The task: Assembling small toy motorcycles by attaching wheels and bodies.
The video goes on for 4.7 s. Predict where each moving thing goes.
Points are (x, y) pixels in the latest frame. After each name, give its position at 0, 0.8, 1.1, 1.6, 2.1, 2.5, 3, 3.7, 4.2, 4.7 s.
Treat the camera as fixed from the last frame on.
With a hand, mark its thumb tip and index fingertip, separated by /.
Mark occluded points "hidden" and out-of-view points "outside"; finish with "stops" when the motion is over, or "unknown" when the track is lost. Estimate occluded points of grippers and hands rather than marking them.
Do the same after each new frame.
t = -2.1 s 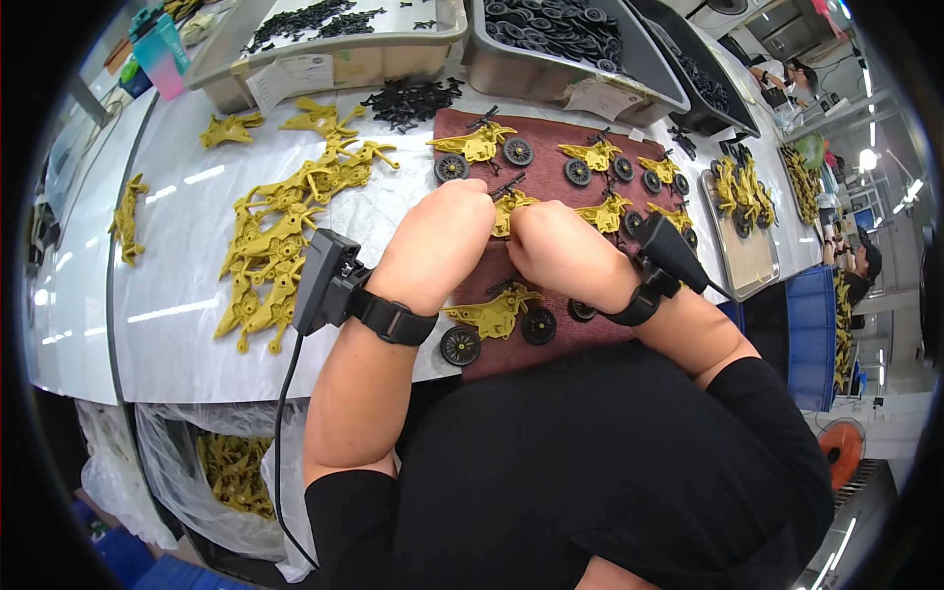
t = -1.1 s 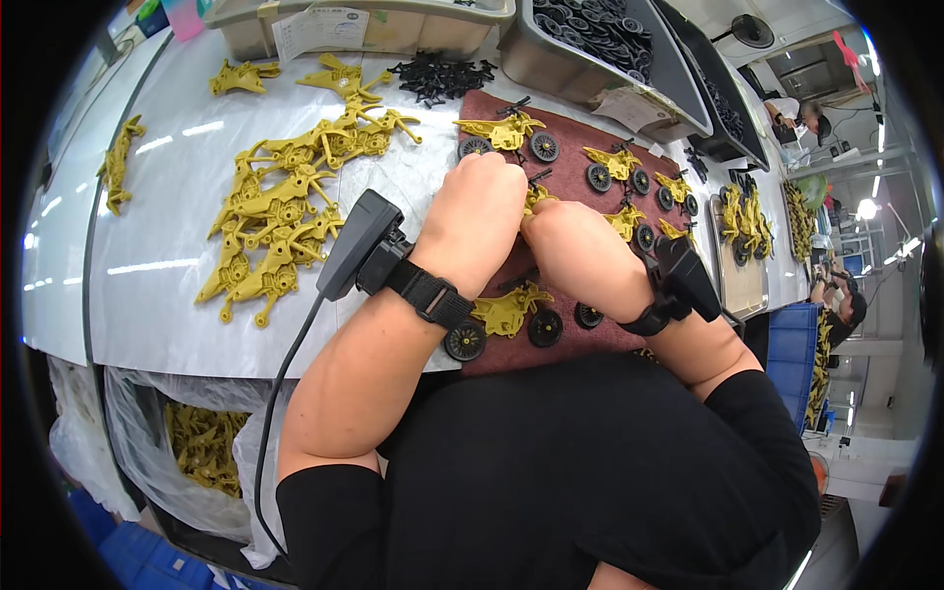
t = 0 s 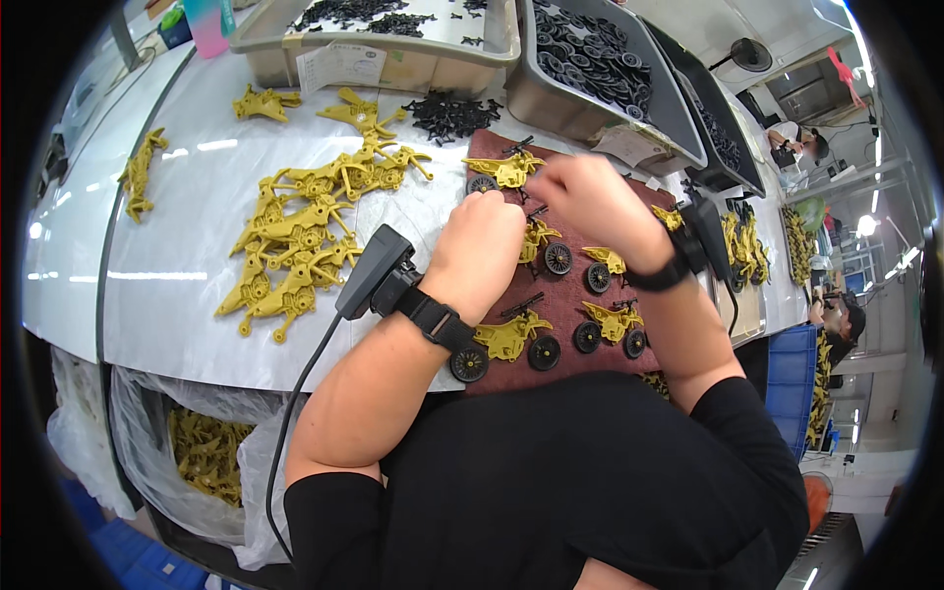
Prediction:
small black plastic kickstand: hidden hidden (516, 122) (566, 296) (556, 311) (546, 344) (515, 359) stops
small black plastic kickstand: hidden hidden hidden hidden hidden (568, 299) (568, 299) (568, 299) (560, 297) (633, 310)
left hand: (502, 230)/(502, 234) (486, 230)/(488, 229) (485, 229)/(487, 228) (508, 243)/(507, 229) (460, 325)/(464, 313) (459, 326)/(456, 318) (462, 320)/(454, 311) (468, 321)/(458, 313) (465, 326)/(454, 322) (519, 317)/(513, 307)
right hand: (530, 188)/(542, 191) (508, 118)/(498, 107) (519, 123)/(508, 112) (568, 300)/(563, 282) (563, 313)/(558, 300) (547, 347)/(544, 341) (518, 366)/(525, 364) (518, 362)/(525, 362) (567, 303)/(565, 292) (631, 320)/(637, 309)

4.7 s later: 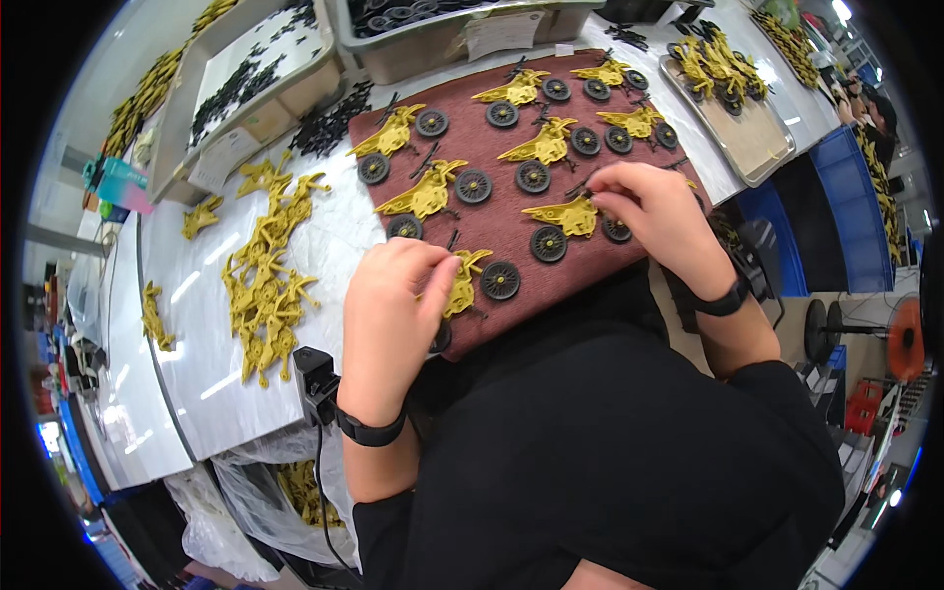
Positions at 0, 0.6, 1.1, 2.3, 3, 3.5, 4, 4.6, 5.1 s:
small black plastic kickstand: (588, 193) (594, 236) hidden hidden hidden hidden hidden hidden hidden
left hand: (449, 267)/(440, 260) (550, 272)/(562, 220) (541, 263)/(555, 221) (550, 261)/(564, 221) (549, 261)/(566, 219) (551, 260)/(562, 225) (554, 258)/(562, 223) (560, 262)/(566, 232) (549, 259)/(559, 224)
right hand: (594, 204)/(596, 190) (597, 247)/(608, 244) (594, 253)/(603, 250) (596, 252)/(607, 247) (594, 251)/(596, 241) (599, 251)/(610, 250) (584, 220)/(600, 218) (358, 133)/(350, 126) (450, 133)/(439, 124)

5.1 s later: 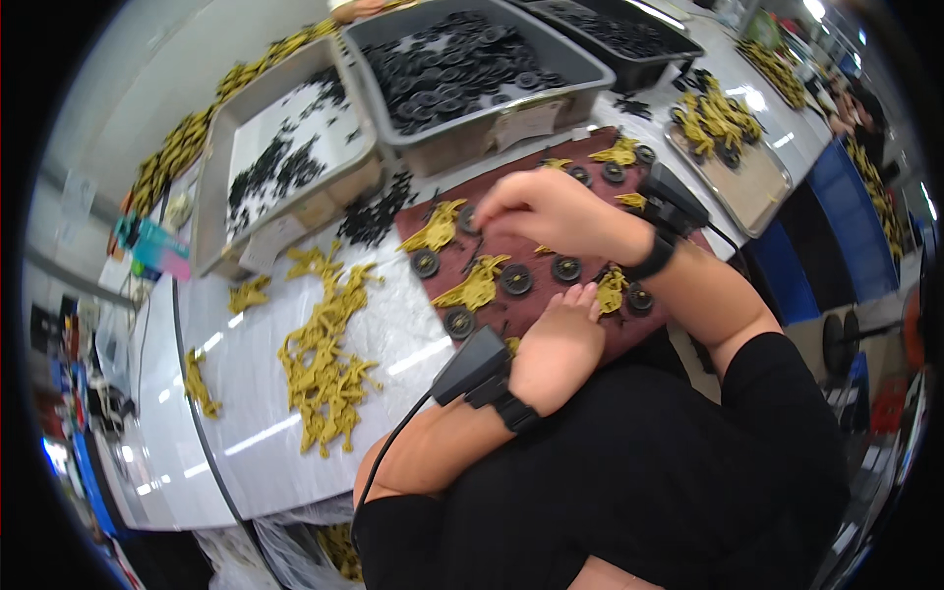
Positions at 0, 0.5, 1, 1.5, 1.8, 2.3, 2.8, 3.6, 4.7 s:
small black plastic kickstand: (478, 233) (698, 274) hidden hidden hidden hidden hidden hidden hidden
yellow motorcycle body half: hidden hidden hidden hidden hidden hidden (338, 415) (384, 404) (508, 366)
left hand: (582, 334)/(588, 301) (590, 333)/(597, 292) (652, 306)/(660, 265) (648, 303)/(657, 266) (653, 291)/(658, 264) (652, 287)/(653, 260) (353, 428)/(326, 406) (396, 429)/(373, 400) (502, 401)/(492, 368)
right hand: (495, 234)/(484, 224) (702, 278)/(703, 274) (681, 289)/(687, 292) (676, 294)/(682, 293) (683, 288)/(689, 295) (692, 273)/(699, 271) (650, 266)/(652, 262) (575, 309)/(570, 293) (551, 372)/(515, 333)

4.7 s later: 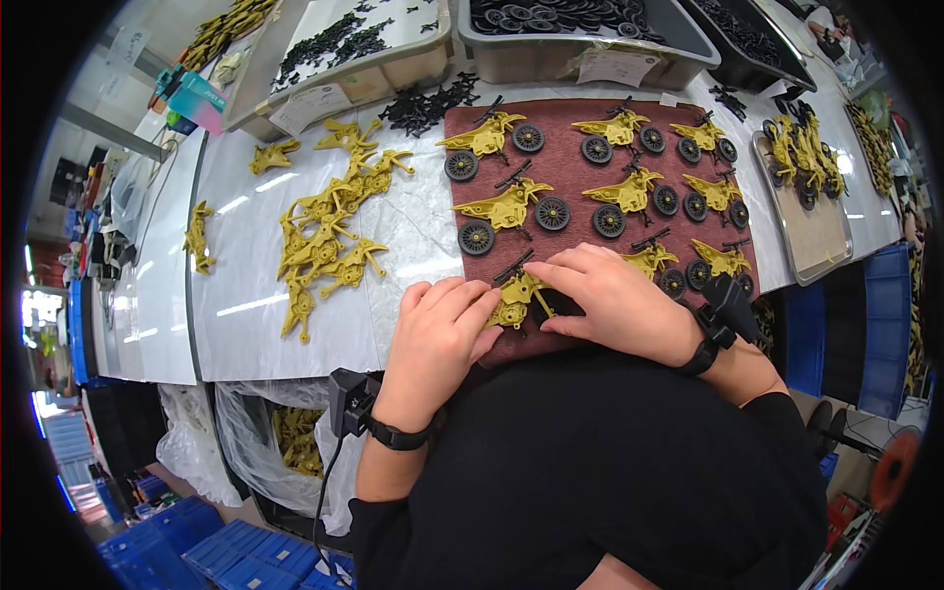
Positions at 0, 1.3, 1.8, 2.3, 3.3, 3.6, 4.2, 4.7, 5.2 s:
yellow toy motorcycle: (515, 298) (512, 298) (514, 296) (515, 297) (501, 286) (500, 277) (512, 293) (504, 285) (500, 298)
yellow motorcycle body half: (513, 301) (511, 301) (512, 299) (515, 300) (501, 286) (500, 277) (508, 288) (504, 289) (500, 302)
left hand: (493, 335)/(495, 296) (493, 328)/(496, 294) (495, 327)/(498, 293) (498, 330)/(501, 294) (497, 304)/(491, 274) (493, 295)/(486, 274) (486, 319)/(492, 291) (449, 300)/(454, 263) (456, 302)/(451, 282)
right hand: (555, 324)/(533, 269) (548, 323)/(529, 278) (548, 319)/(531, 276) (549, 324)/(531, 278) (519, 285)/(514, 277) (519, 284)/(506, 265) (540, 293)/(518, 271) (526, 294)/(515, 268) (526, 306)/(519, 262)

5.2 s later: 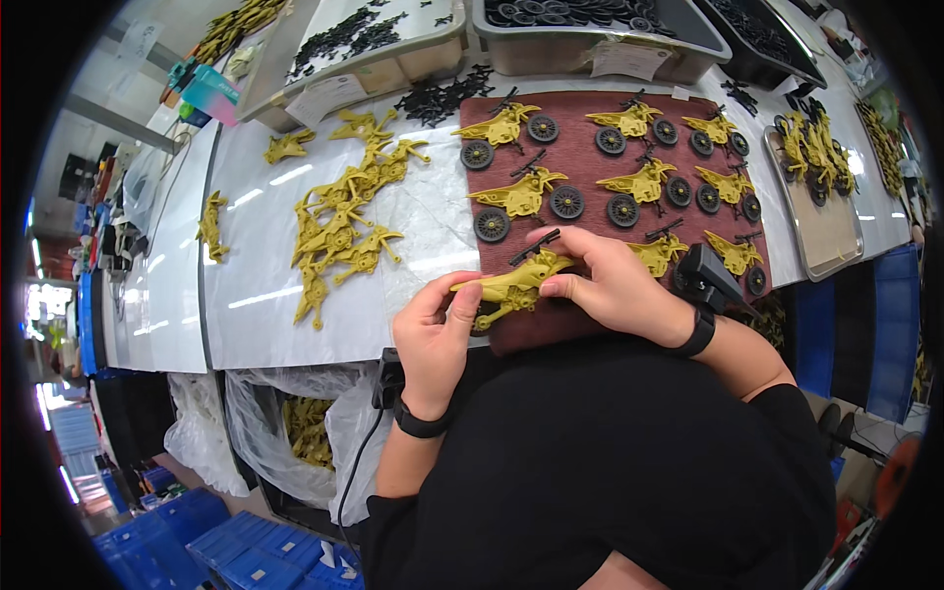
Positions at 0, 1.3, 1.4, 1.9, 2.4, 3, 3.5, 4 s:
yellow toy motorcycle: (515, 286) (545, 271) stops
yellow motorcycle body half: (364, 254) (654, 254) (663, 256) (656, 259) (653, 262) (651, 258) (651, 249) (642, 241)
left hand: (471, 288)/(466, 269) (625, 279)/(651, 224) (623, 285)/(650, 237) (627, 283)/(641, 246) (625, 284)/(641, 246) (630, 291)/(638, 246) (630, 269)/(636, 236) (628, 260)/(634, 234)
right hand: (541, 294)/(534, 251) (655, 240)/(648, 214) (663, 248)/(663, 223) (662, 270)/(668, 232) (662, 280)/(664, 240) (665, 290)/(660, 253) (660, 256)/(655, 236) (653, 246)/(652, 235)

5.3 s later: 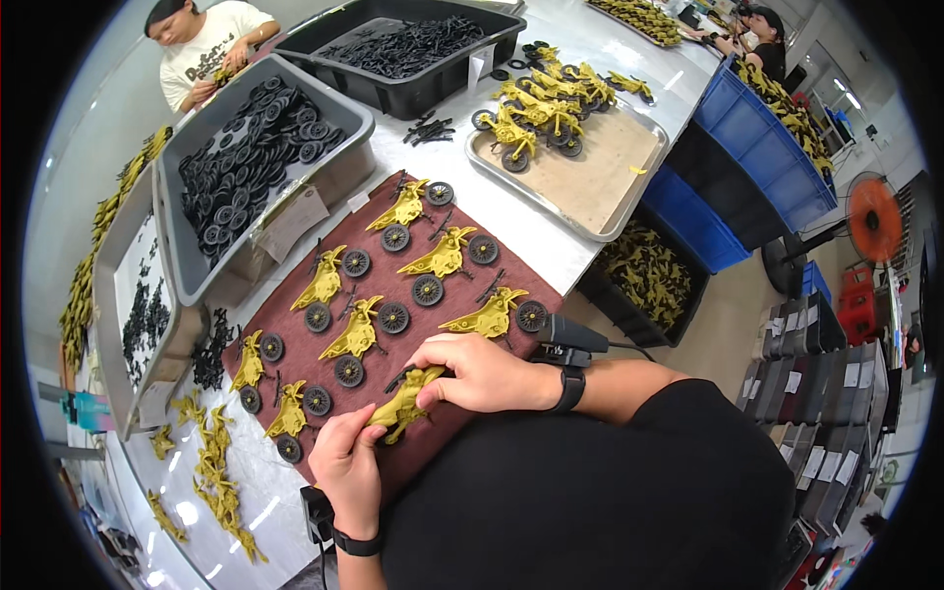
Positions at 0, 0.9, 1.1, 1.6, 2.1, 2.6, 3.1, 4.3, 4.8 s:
yellow toy motorcycle: (406, 400) (404, 397) (403, 396) (402, 406) (400, 405) (404, 398) (411, 378) stops
assembled yellow toy motorcycle: (630, 86) (630, 86) (630, 86) (630, 86) (632, 82) (659, 68) (460, 271) (425, 317) (416, 325)
left hand: (379, 428)/(370, 411) (407, 429)/(383, 402) (404, 429)/(380, 403) (396, 437)/(379, 419) (380, 427)/(378, 422) (387, 427)/(372, 393) (440, 323)/(399, 275) (413, 353)/(392, 319) (396, 367)/(385, 324)
right hand: (420, 403)/(409, 367) (430, 399)/(414, 368) (470, 284)/(466, 257) (655, 98)/(661, 92) (636, 101)/(644, 97) (662, 97)/(659, 88) (498, 256)/(478, 200) (466, 326)/(419, 258) (458, 312)/(418, 264)

